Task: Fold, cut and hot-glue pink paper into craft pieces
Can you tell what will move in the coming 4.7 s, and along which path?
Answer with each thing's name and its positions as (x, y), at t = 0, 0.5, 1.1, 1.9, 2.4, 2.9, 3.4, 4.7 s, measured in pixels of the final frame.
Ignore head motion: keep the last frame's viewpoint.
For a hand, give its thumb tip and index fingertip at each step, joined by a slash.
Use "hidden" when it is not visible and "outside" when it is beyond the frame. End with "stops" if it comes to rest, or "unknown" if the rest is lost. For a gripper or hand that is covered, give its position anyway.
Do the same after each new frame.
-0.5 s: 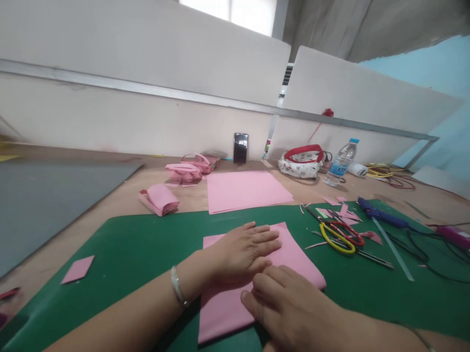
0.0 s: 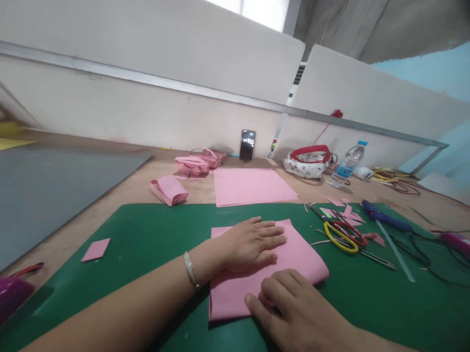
folded pink paper sheet: (261, 271) (262, 274) (261, 274) (267, 262) (291, 253) stops
utility knife: (377, 259) (377, 259) (377, 259) (377, 259) (377, 259) (384, 272) (437, 306) (364, 298)
right hand: (255, 316)/(249, 300) (221, 335)/(222, 320) (331, 318)/(326, 276) (353, 336)/(336, 285) (399, 284)/(381, 275) (423, 296)/(397, 291) outside/(445, 312) (404, 328)/(375, 305)

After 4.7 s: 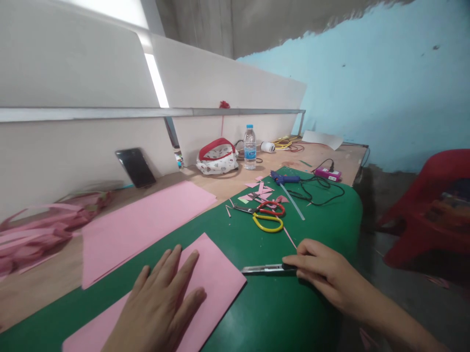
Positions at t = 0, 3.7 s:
utility knife: (275, 269) (273, 236)
left hand: (197, 290)/(195, 256) (177, 307)/(180, 274)
right hand: (300, 272)/(282, 268) (287, 243)/(278, 237)

